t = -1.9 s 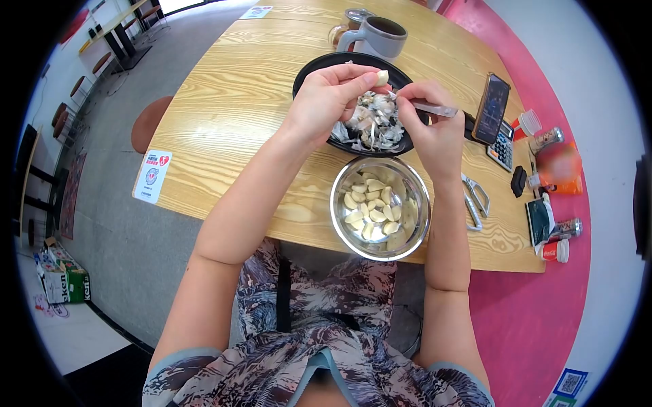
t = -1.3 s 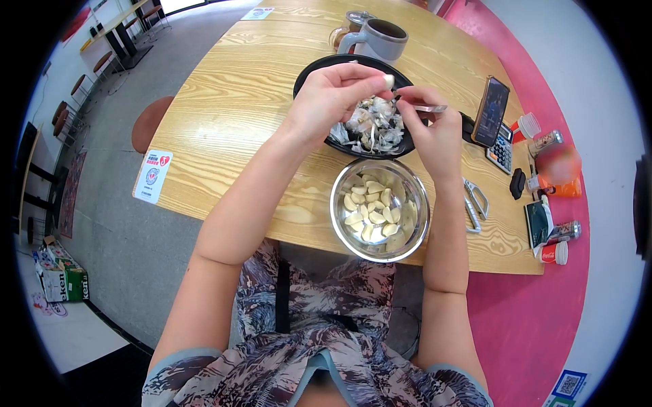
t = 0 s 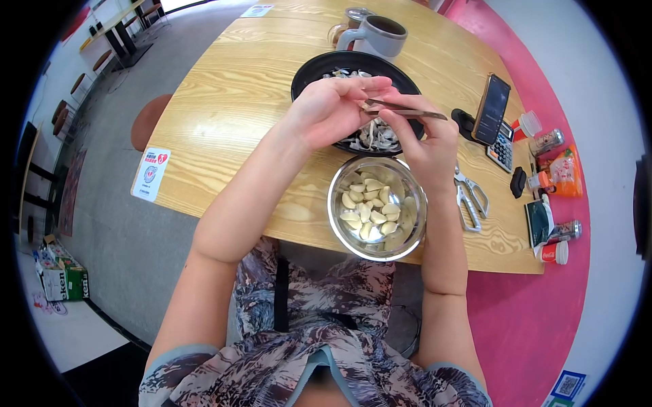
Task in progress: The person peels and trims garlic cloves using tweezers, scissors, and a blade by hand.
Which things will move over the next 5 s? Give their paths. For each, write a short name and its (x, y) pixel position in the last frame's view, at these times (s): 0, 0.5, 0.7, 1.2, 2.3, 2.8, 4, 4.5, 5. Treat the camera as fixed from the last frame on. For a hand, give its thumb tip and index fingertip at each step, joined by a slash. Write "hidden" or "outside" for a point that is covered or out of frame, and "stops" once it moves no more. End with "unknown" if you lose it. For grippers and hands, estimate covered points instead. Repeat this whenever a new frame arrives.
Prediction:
metal tweezers: (407, 110) (440, 103) (438, 104) (441, 105) (435, 103) (445, 108) (450, 101) (440, 108) (458, 107)
small pale garlic clove: (367, 106) (389, 92) (391, 93) (390, 98) (399, 105) (390, 93) (389, 98) stops
left hand: (365, 91)/(386, 81) (383, 92)/(394, 93) (385, 93)/(396, 90) (387, 99)/(396, 97) (395, 104)/(398, 101) (382, 87)/(393, 81) (387, 99)/(397, 88) (387, 101)/(398, 92) (393, 102)/(400, 91)
right hand: (386, 114)/(389, 100) (420, 101)/(425, 91) (418, 103)/(422, 91) (420, 106)/(423, 95) (421, 107)/(423, 99) (422, 108)/(426, 93) (428, 101)/(432, 93) (419, 107)/(422, 98) (437, 103)/(440, 95)

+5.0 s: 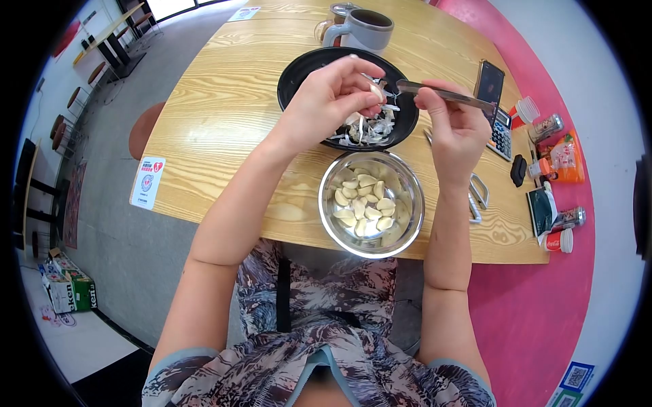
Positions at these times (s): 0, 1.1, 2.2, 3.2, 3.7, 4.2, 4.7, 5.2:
metal tweezers: (445, 95) (416, 106) (438, 90) (446, 91) (449, 91) (454, 92) (442, 90) (415, 100)
small pale garlic clove: (376, 92) (384, 99) (391, 99) (412, 91) (416, 91) (421, 89) (407, 95) (389, 97)
left hand: (377, 95)/(384, 82) (378, 95)/(386, 86) (383, 102)/(391, 93) (363, 98)/(370, 96) (356, 108)/(330, 106) (360, 74)/(364, 63) (376, 76)/(372, 77) (385, 99)/(385, 98)
right hand: (423, 92)/(425, 84) (397, 103)/(402, 96) (406, 98)/(403, 99) (427, 95)/(427, 98) (430, 95)/(429, 98) (437, 94)/(435, 97) (423, 95)/(423, 98) (399, 104)/(404, 102)

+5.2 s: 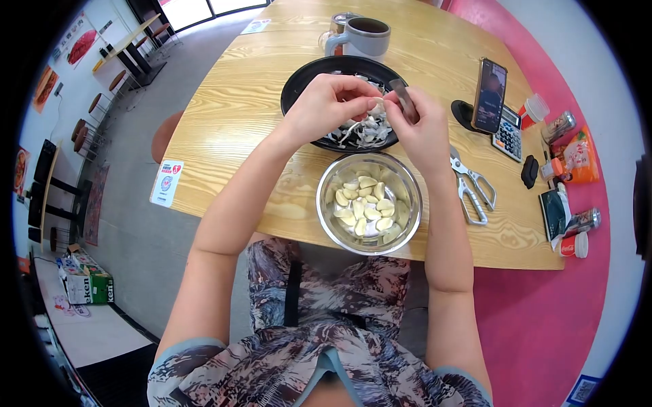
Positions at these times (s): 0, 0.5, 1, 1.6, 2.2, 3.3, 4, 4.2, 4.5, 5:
metal tweezers: (404, 101) (396, 107) (396, 109) (411, 99) (422, 95) (418, 96) (419, 99) (420, 99) (416, 101) (426, 96)
small pale garlic clove: (379, 100) (365, 113) (368, 109) (369, 98) (384, 92) (387, 93) (381, 98) (381, 98) (381, 99) (365, 76)
left hand: (374, 102)/(376, 102) (357, 112)/(360, 114) (360, 108)/(362, 109) (358, 100)/(364, 95) (347, 116)/(357, 104) (386, 102)/(383, 94) (376, 105)/(375, 97) (377, 105)/(375, 95) (376, 106)/(375, 96) (365, 82)/(370, 80)
right hand: (389, 105)/(393, 104) (369, 118)/(372, 116) (373, 116)/(376, 111) (383, 102)/(387, 100) (396, 99)/(397, 101) (396, 99)/(397, 102) (390, 99)/(389, 95) (391, 100)/(391, 96) (390, 101)/(392, 100) (399, 99)/(402, 99)

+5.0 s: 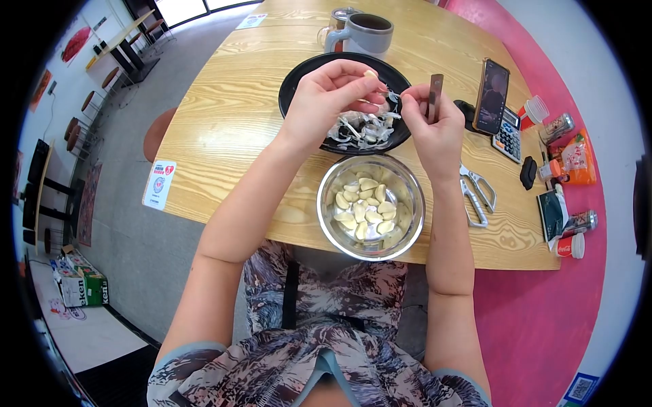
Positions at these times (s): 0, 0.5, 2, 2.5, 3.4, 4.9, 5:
metal tweezers: (434, 98) (421, 100) (424, 100) (429, 97) (427, 97) (438, 94) (439, 94)
small pale garlic clove: (371, 74) (383, 89) (384, 98) (383, 95) (384, 99) (391, 101) (392, 102)
left hand: (372, 81)/(376, 79) (376, 92)/(381, 85) (373, 100)/(376, 91) (374, 95)/(376, 92) (373, 100)/(375, 93) (378, 102)/(381, 96) (378, 102)/(382, 95)
right hand: (405, 99)/(408, 100) (392, 101)/(392, 100) (392, 103)/(391, 104) (400, 95)/(398, 97) (392, 102)/(392, 102) (401, 100)/(402, 101) (401, 102)/(402, 104)

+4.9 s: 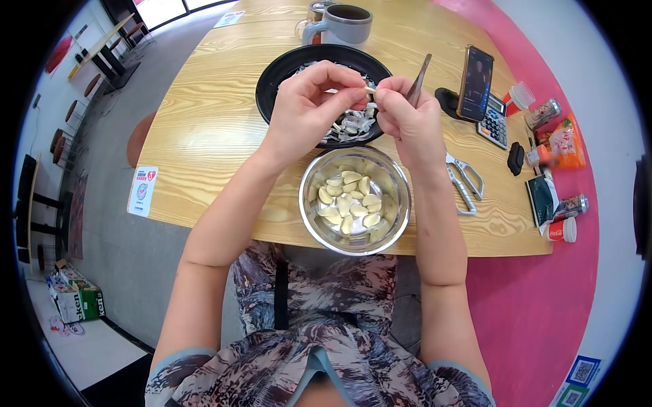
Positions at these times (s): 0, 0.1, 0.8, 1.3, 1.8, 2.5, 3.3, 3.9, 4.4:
metal tweezers: (419, 81) (420, 81) (420, 82) (418, 81) (409, 83) (357, 75) (309, 62) (314, 48) (328, 69)
small pale garlic clove: (370, 91) (371, 91) (366, 83) (355, 74) hidden hidden hidden hidden hidden
left hand: (356, 93)/(359, 87) (356, 93)/(360, 85) (356, 83)/(357, 78) (339, 71)/(352, 69) (368, 193)/(375, 188) (269, 63)/(268, 60) (266, 62)/(266, 59) (291, 75)/(296, 55) (293, 66)/(296, 60)
right hand: (380, 90)/(382, 91) (380, 91)/(382, 93) (379, 86)/(377, 85) (381, 83)/(379, 84) (380, 90)/(383, 94) (344, 93)/(360, 93) (309, 80)/(311, 73) (302, 65)/(312, 58) (301, 82)/(315, 78)

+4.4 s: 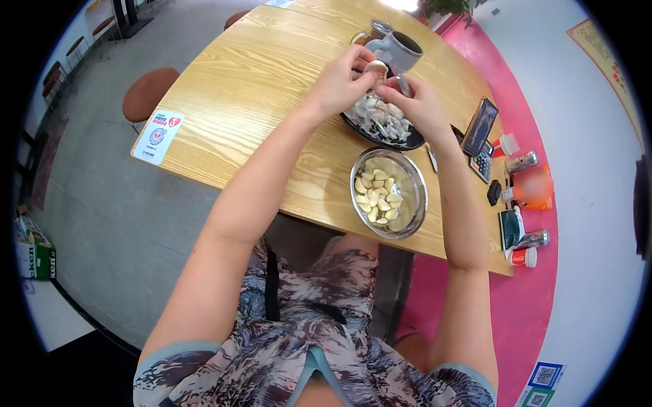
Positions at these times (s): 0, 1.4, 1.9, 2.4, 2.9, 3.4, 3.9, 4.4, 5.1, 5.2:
metal tweezers: (403, 85) (422, 84) (456, 121) (440, 159) (432, 192) stops
silver kitchen scissors: (432, 158) (432, 158) (432, 158) (432, 158) (481, 182) (488, 180) (525, 110) (516, 115) (509, 116) (511, 114)
unpeeled garlic clove with brown root: (376, 69) (381, 73) (378, 67) (380, 70) (388, 80) (391, 76) (397, 82) (400, 89) (395, 100) (398, 96)
unpeeled pinkish garlic clove: (381, 83) (406, 88) (436, 131) (423, 167) stops
left hand: (381, 72)/(378, 67) (382, 80)/(386, 69) (378, 75)/(382, 65) (381, 77)/(383, 70) (387, 83)/(392, 74) (398, 84)/(403, 76) (395, 87)/(404, 82) (394, 94)/(404, 88) (395, 91)/(401, 93) (396, 88)/(404, 91)
right hand: (382, 87)/(387, 88) (401, 92)/(400, 86) (439, 133)/(442, 128) (428, 166)/(433, 168) (450, 200)/(460, 192) (471, 195)/(474, 197) (417, 164)/(452, 129) (416, 168)/(444, 131) (425, 147)/(436, 138) (425, 146)/(433, 141)

